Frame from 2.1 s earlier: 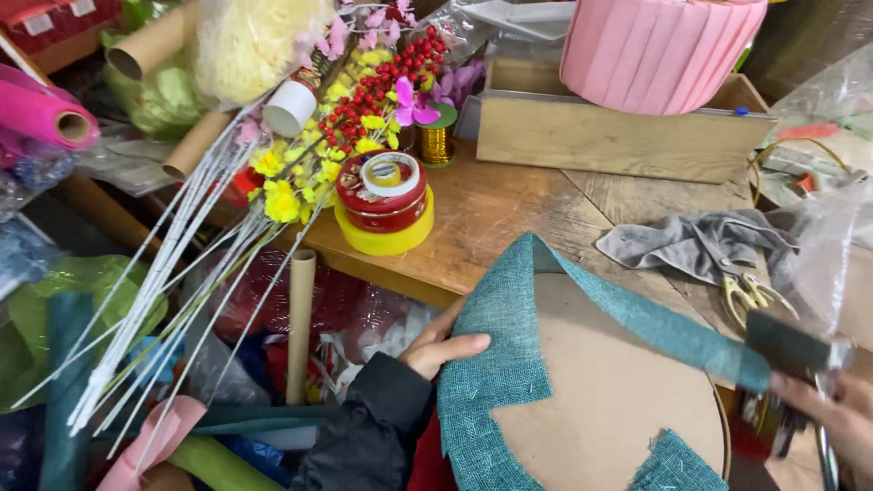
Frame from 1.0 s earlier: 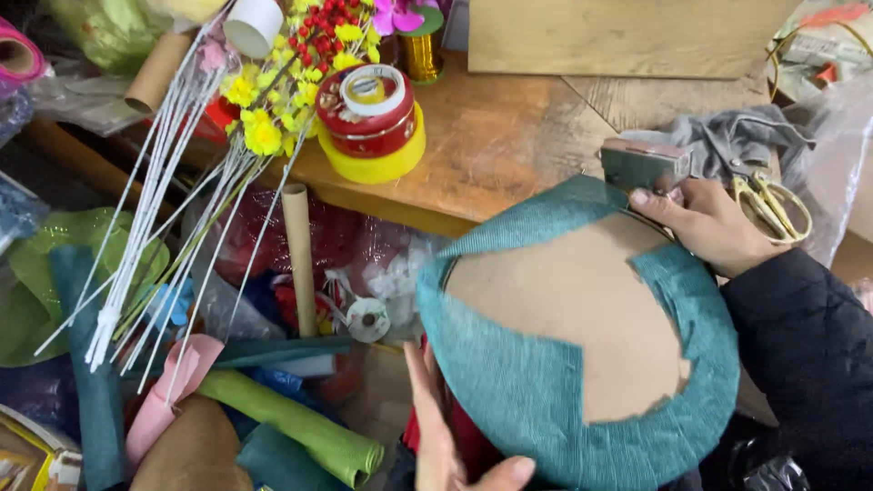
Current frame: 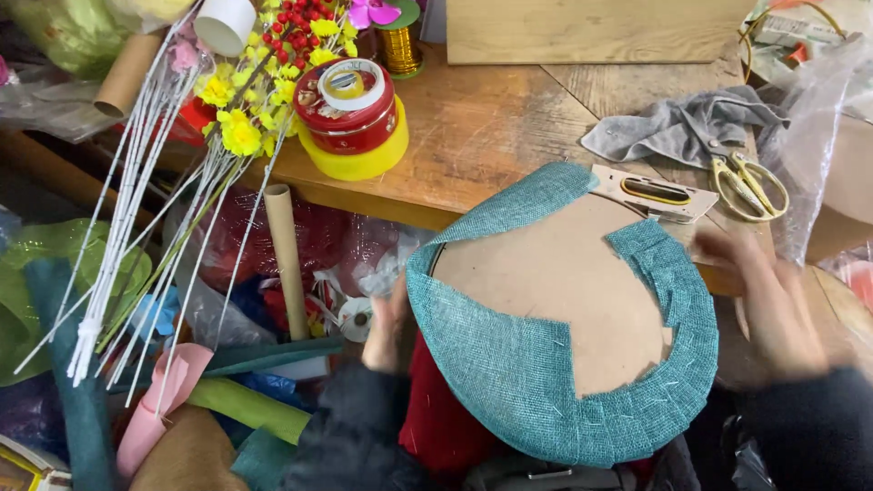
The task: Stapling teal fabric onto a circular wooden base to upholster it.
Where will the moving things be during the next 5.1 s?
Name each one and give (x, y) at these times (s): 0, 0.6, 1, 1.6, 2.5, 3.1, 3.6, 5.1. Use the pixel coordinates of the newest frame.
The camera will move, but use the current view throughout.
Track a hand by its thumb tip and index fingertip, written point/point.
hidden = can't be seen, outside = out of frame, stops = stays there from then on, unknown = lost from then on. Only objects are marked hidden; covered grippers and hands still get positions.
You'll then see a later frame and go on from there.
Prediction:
round wooden base: (562, 314) (526, 311) (548, 346) (532, 331) (542, 324) (553, 335) (550, 335) (533, 302)
teal burlap fabric: (507, 361) (526, 380) (545, 408) (543, 398) (549, 393) (530, 383) (525, 378) (483, 343)
metal staple gun: (655, 199) (655, 199) (655, 199) (655, 199) (655, 199) (655, 199) (655, 199) (717, 395)
left hand: (398, 400)/(386, 300) (408, 430)/(399, 343) outside/(503, 366) (514, 399)/(502, 367) (522, 344)/(542, 308) outside/(616, 391) outside/(622, 365) (624, 472)/(607, 327)
right hand: (690, 317)/(701, 226) (631, 184)/(604, 183) (574, 486)/(591, 391) (578, 429)/(586, 401) (592, 404)/(606, 341) (620, 371)/(624, 336) (653, 392)/(651, 336) (737, 449)/(638, 367)

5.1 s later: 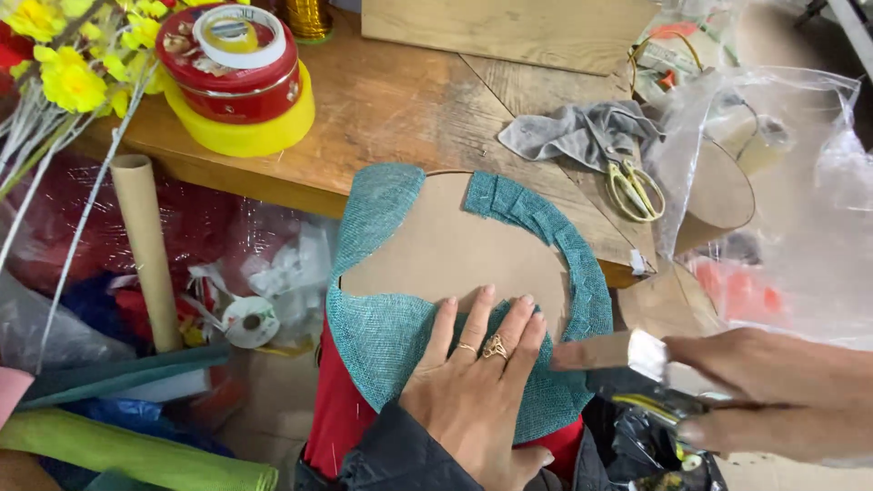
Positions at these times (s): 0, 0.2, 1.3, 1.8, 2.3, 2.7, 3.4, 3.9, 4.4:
round wooden base: (464, 293) (462, 294) (443, 300) (461, 320) (513, 324) (550, 342) (535, 329) (526, 331) (508, 322)
teal burlap fabric: (409, 341) (398, 344) (378, 347) (446, 394) (564, 381) (610, 398) (594, 365) (584, 370) (564, 361)
metal staple gun: (641, 379) (630, 387) (603, 342) (726, 311) (642, 229) (706, 280) (721, 403) (702, 412) (687, 408)
left hand: (551, 461)/(539, 318) (549, 462)/(534, 321) (559, 461)/(509, 299) (339, 451)/(207, 267) outside/(351, 371) outside/(572, 393) (549, 463)/(583, 399) (551, 418)/(540, 404) (524, 390)/(516, 370)
right hand: (665, 432)/(569, 357) (635, 426)/(617, 397) (586, 378)/(660, 376) (713, 320)/(716, 291) (620, 236)/(597, 234) (697, 283)/(671, 288) (698, 423)/(695, 391) (687, 427)/(680, 398) (676, 430)/(667, 395)

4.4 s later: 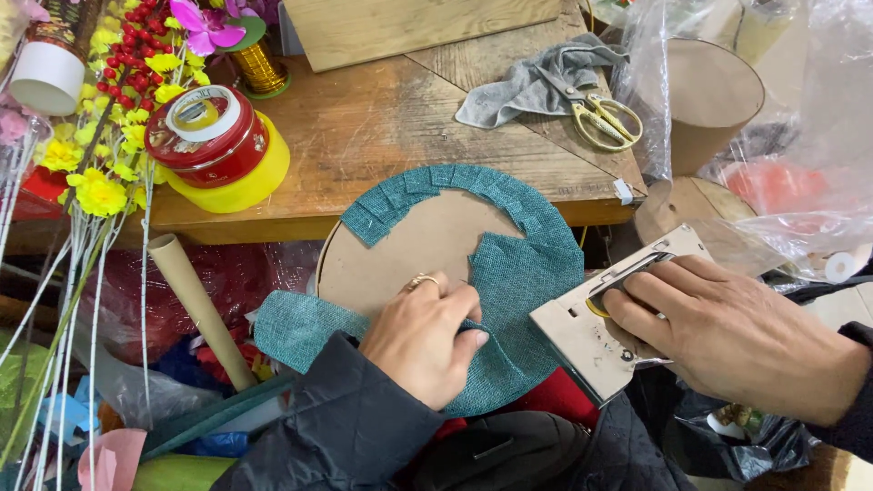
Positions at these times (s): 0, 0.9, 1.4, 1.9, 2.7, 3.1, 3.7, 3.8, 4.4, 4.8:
teal burlap fabric: (511, 303) (513, 303) (517, 285) (521, 320) (506, 315) (496, 310) (490, 311) (493, 311) (492, 313) (489, 318)
metal staple gun: (621, 314) (620, 316) (617, 316) (640, 175) (567, 155) stops
left hand: (477, 337)/(466, 322) (502, 407)/(498, 284) (538, 423)/(501, 336) (489, 417)/(438, 361) (389, 387)/(362, 378) (470, 462)/(419, 414) (459, 358)/(444, 352) (455, 358)/(438, 353) (481, 370)/(437, 345) (477, 334)/(438, 339)
right hand: (628, 338)/(612, 309) (624, 339)/(614, 314) (632, 339)/(612, 314) (633, 221)/(656, 184) (568, 416)/(566, 357) (500, 436)/(492, 358) (490, 424)/(475, 345) (492, 404)/(482, 344) (498, 367)/(494, 316) (501, 361)/(492, 315)

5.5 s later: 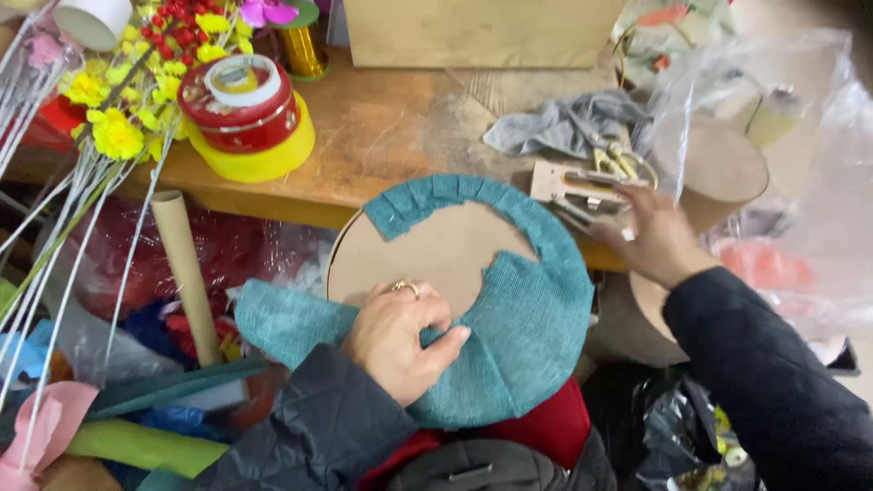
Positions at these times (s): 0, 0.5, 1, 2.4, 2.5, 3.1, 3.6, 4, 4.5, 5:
round wooden base: (461, 297) (462, 297) (455, 290) (466, 297) (460, 294) (447, 292) (431, 283) (441, 283) (459, 282) (461, 283)
teal burlap fabric: (511, 341) (515, 335) (507, 340) (482, 363) (483, 357) (525, 297) (511, 301) (510, 303) (529, 290) (529, 304)
metal staple gun: (584, 191) (566, 190) (582, 299) (619, 317) (622, 318) (550, 166) (526, 178) (550, 181) stops
left hand: (464, 335)/(434, 341) (470, 333)/(446, 334) (471, 322)/(449, 324) (252, 214)/(326, 223) (273, 234)/(358, 244) (349, 393)/(352, 368) (390, 372)/(388, 355) (425, 352)/(419, 340) (474, 364)/(463, 346) (475, 364)/(461, 346)
right hand: (593, 226)/(616, 185) (578, 235)/(576, 202) (648, 336)/(624, 304) unknown

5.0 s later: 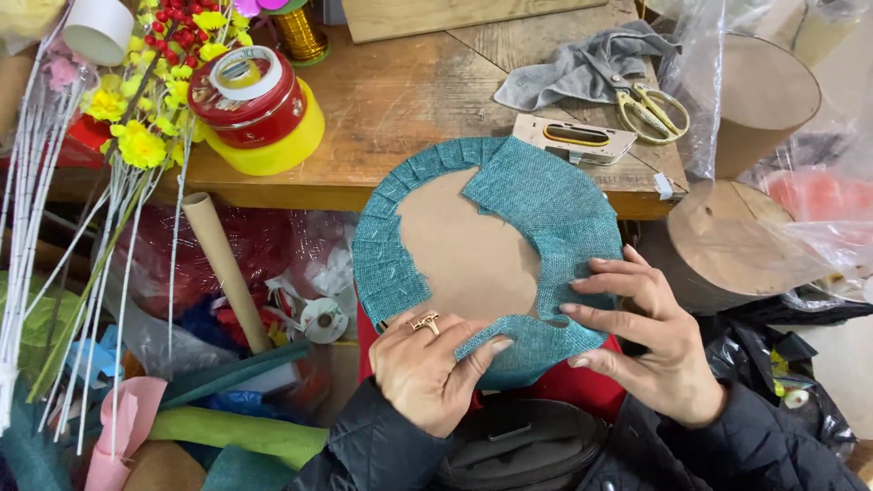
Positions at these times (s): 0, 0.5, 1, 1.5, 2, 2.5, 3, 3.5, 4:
round wooden base: (486, 259) (485, 255) (487, 258) (480, 258) (474, 263) (475, 260) (485, 257) (497, 255) (506, 245)
teal burlap fabric: (559, 273) (553, 279) (547, 288) (543, 254) (559, 276) (562, 279) (568, 265) (582, 255) (583, 236)
metal staple gun: (573, 140) (573, 140) (573, 140) (573, 140) (573, 140) (573, 140) (564, 132) (549, 127) (707, 288)
left hand: (505, 342)/(490, 324) (502, 323)/(482, 312) (498, 313)/(469, 297) (490, 322)/(563, 303) (493, 333)/(546, 294) (512, 316)/(558, 275) (482, 308)/(533, 251) (498, 299)/(519, 242) (518, 288)/(534, 247)
right hand: (576, 363)/(570, 312) (570, 320)/(577, 305) (571, 303)/(582, 298) (570, 295)/(574, 270) (596, 178)/(590, 160) (608, 354)/(556, 287) (583, 140)/(594, 111) (553, 148)/(571, 149) (733, 394)/(705, 317)

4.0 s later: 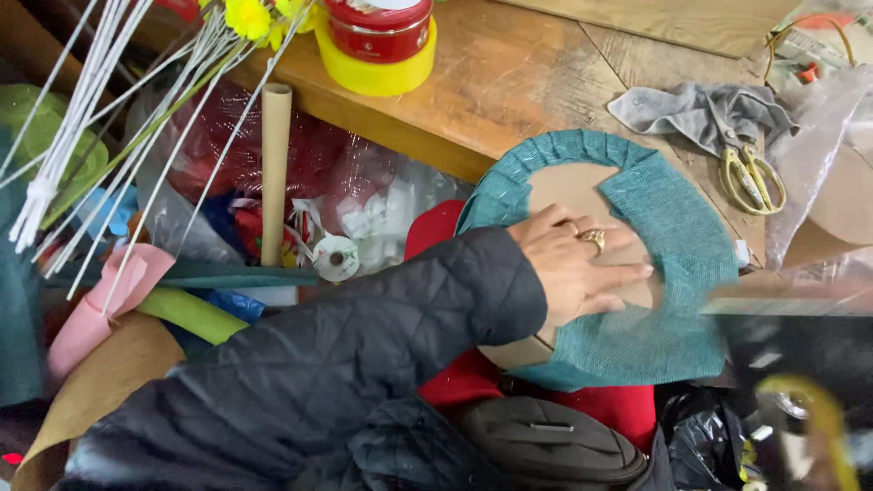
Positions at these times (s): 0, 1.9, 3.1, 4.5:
round wooden base: (593, 259) (630, 270) (652, 264) (641, 269)
teal burlap fabric: (675, 280) (730, 308) (737, 307) (717, 291)
metal staple gun: (798, 375) hidden (763, 176) (855, 171)
left hand: (620, 306)/(646, 273) (719, 415)/(695, 303) (717, 408)/(652, 353) (708, 392)/(679, 340)

